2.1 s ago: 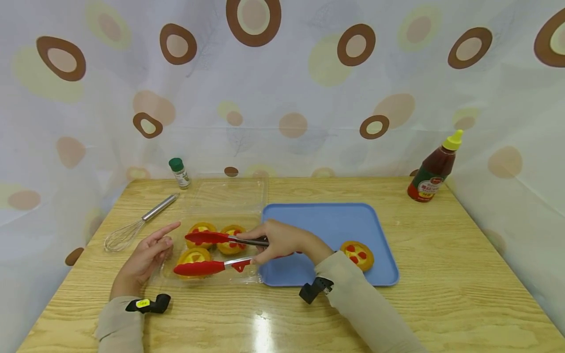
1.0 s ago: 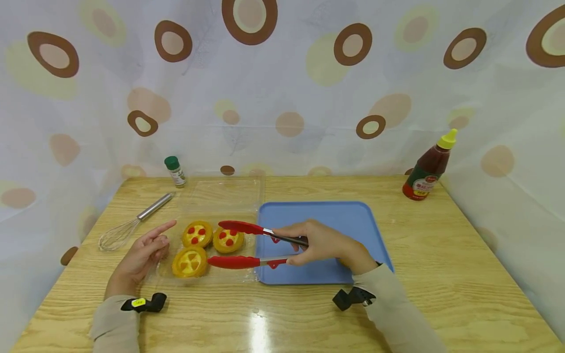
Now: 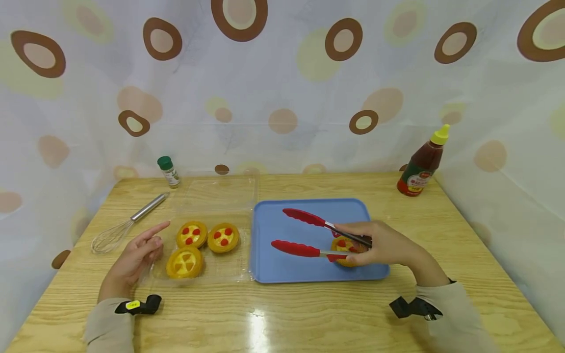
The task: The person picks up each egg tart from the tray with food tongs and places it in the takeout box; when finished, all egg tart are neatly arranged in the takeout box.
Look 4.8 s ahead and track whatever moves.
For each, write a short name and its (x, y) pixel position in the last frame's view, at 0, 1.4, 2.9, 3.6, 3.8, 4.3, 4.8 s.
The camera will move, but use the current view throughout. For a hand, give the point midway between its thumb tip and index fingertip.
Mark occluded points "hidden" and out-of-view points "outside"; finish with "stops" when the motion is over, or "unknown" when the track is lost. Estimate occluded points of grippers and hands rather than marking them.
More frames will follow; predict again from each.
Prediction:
red-tipped metal food tongs: (328, 241) (386, 262) (359, 245) (313, 237) (300, 237) (268, 243) (260, 249)
egg tart with red berries: (346, 249) (346, 249) (323, 234) (277, 231) (263, 232) (235, 242) (226, 253)
right hand: (343, 240) (400, 263) (371, 246) (329, 236) (316, 235) (287, 239) (276, 244)

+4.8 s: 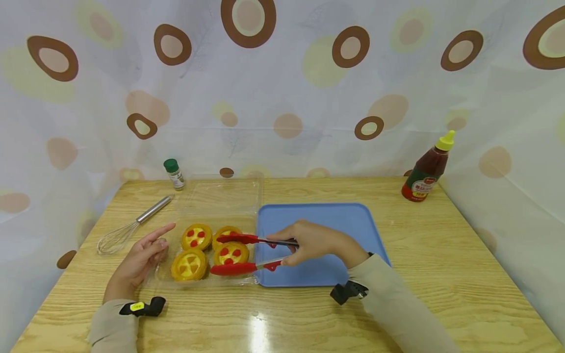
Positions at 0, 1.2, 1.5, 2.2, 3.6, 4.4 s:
red-tipped metal food tongs: (265, 253) (262, 255) (263, 255) (262, 254) (306, 246) (348, 245)
right hand: (281, 248) (275, 250) (275, 250) (278, 249) (322, 243) (362, 243)

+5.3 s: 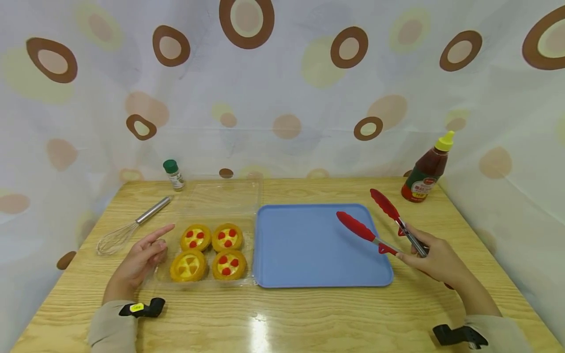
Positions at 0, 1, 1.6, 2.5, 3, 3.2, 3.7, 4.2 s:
red-tipped metal food tongs: (394, 235) (407, 233) stops
left hand: (181, 233) (181, 232) (181, 232) (181, 232) (178, 233) (176, 233) (171, 234) (164, 230)
right hand: (402, 237) (411, 229) (409, 229) (408, 229) (377, 219) (351, 214) (289, 206) (283, 190)

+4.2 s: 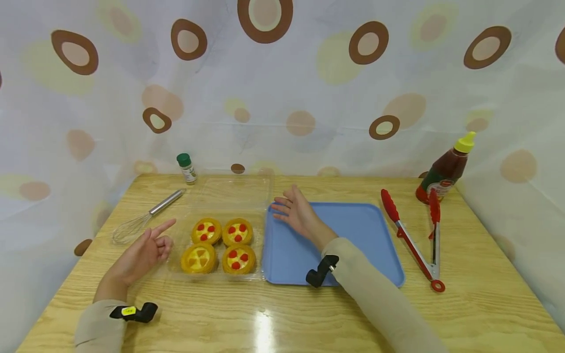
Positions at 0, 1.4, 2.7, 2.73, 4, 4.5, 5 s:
left hand: (176, 222) (168, 220) (166, 244) (167, 244) (181, 232) stops
right hand: (294, 187) (284, 178) (275, 239) stops

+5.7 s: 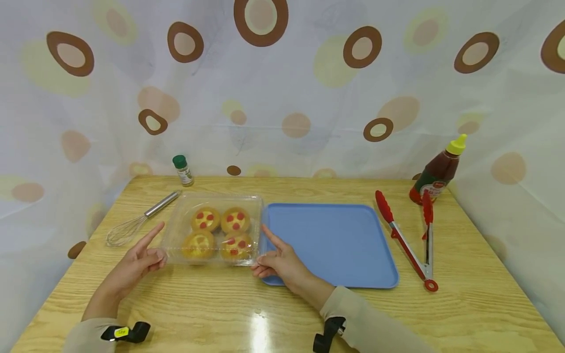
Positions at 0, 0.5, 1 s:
right hand: (267, 239) (269, 237) (292, 235)

